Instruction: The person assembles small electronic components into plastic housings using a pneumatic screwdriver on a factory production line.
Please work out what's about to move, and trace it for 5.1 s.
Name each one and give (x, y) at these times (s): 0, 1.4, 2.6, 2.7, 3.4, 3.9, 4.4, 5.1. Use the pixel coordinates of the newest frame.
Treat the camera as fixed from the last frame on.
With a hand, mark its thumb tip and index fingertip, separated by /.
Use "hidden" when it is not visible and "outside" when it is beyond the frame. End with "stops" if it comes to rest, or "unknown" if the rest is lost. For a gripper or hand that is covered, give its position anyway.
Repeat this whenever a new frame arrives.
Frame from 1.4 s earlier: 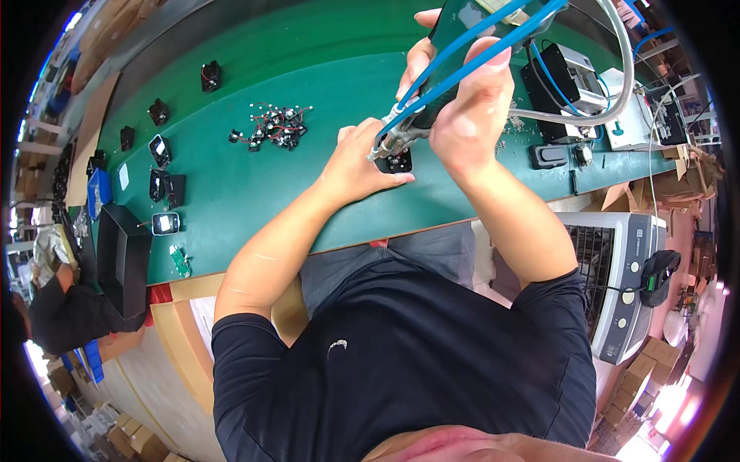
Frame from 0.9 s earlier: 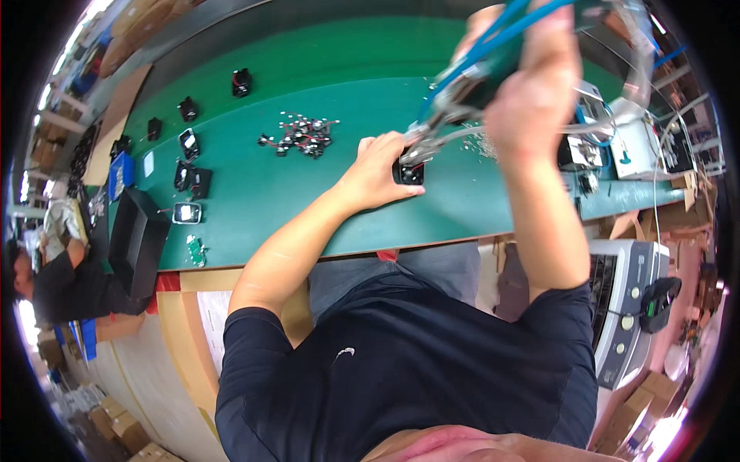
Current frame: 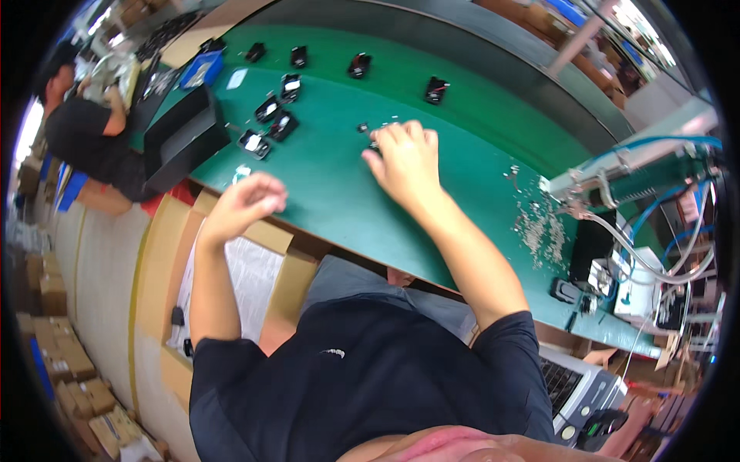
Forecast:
green pneumatic screwdriver: (642, 185) (642, 185) (642, 185) (642, 185) (642, 185) (642, 185) (610, 204) (579, 188)
black plastic housing: hidden (187, 302) (462, 208) (467, 213) (464, 213) (460, 207) (462, 209) (461, 214)
small wired electronic component: hidden hidden (469, 242) (474, 223) (465, 214) (461, 206) (461, 211) (460, 216)
left hand: (273, 200)/(277, 191) (190, 299)/(177, 305) (459, 232)/(466, 203) (458, 235)/(478, 199) (458, 232)/(485, 195) (457, 226)/(479, 192) (460, 236)/(468, 191) (458, 241)/(471, 197)
right hand: (371, 157)/(379, 141) (431, 207)/(428, 203) (471, 252)/(476, 247) (476, 237)/(482, 232) (466, 230)/(470, 226) (466, 229)/(469, 217) (679, 198)/(642, 153) (661, 189)/(608, 128)

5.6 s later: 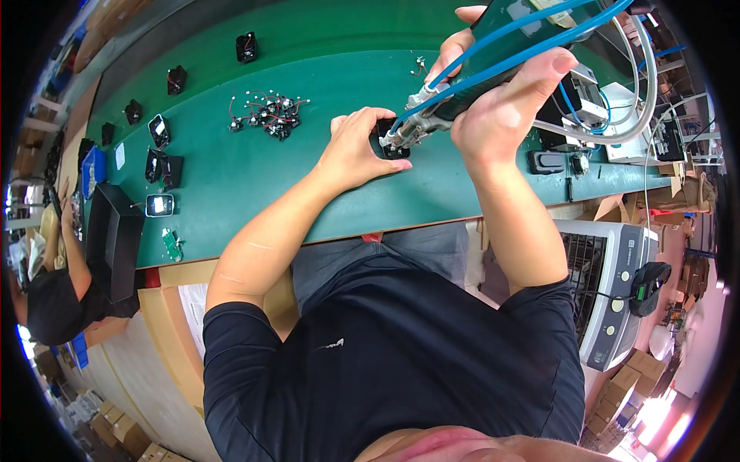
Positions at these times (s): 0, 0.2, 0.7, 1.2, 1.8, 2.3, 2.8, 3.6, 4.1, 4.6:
green pneumatic screwdriver: (486, 60) (484, 62) (478, 66) (497, 63) (455, 60) (452, 61) (478, 49) (472, 63) stops
black plastic housing: (391, 140) (388, 140) (389, 138) (398, 145) (396, 143) (394, 142) (406, 151) (413, 156) stops
right hand: (577, 71)/(464, 19) (575, 70)/(462, 21) (580, 77)/(452, 22) (615, 57)/(484, 5) (521, 46)/(430, 48) (526, 56)/(425, 47) (579, 25)/outside (567, 57)/outside (575, 53)/outside (560, 49)/outside

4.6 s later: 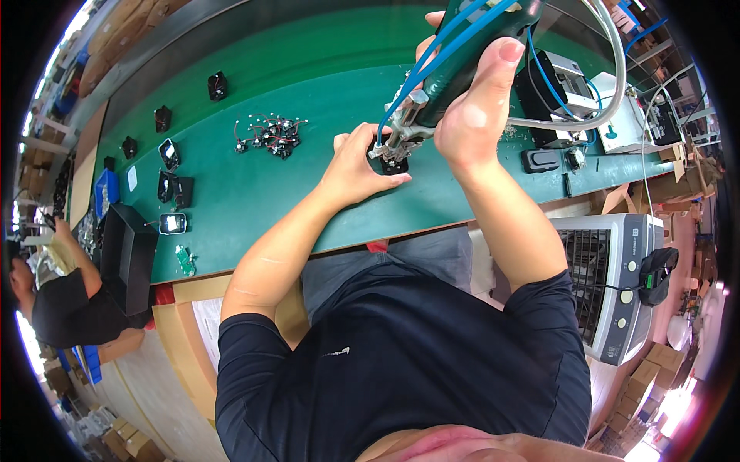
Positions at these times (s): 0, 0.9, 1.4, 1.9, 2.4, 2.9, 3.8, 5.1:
green pneumatic screwdriver: (449, 72) (484, 50) (483, 54) (481, 59) (484, 60) (507, 64) (484, 63) (551, 4)
black plastic housing: (391, 159) (305, 51) stops
left hand: (403, 182)/(386, 133) (386, 137)/(391, 115) (412, 165)/(408, 155) (420, 166)/(413, 160) (415, 167)/(417, 161) (412, 135)/(425, 118) (422, 170)/(412, 161) (378, 201)/(375, 185)
right hand: (522, 45)/outside (558, 28)/(464, 2) unknown

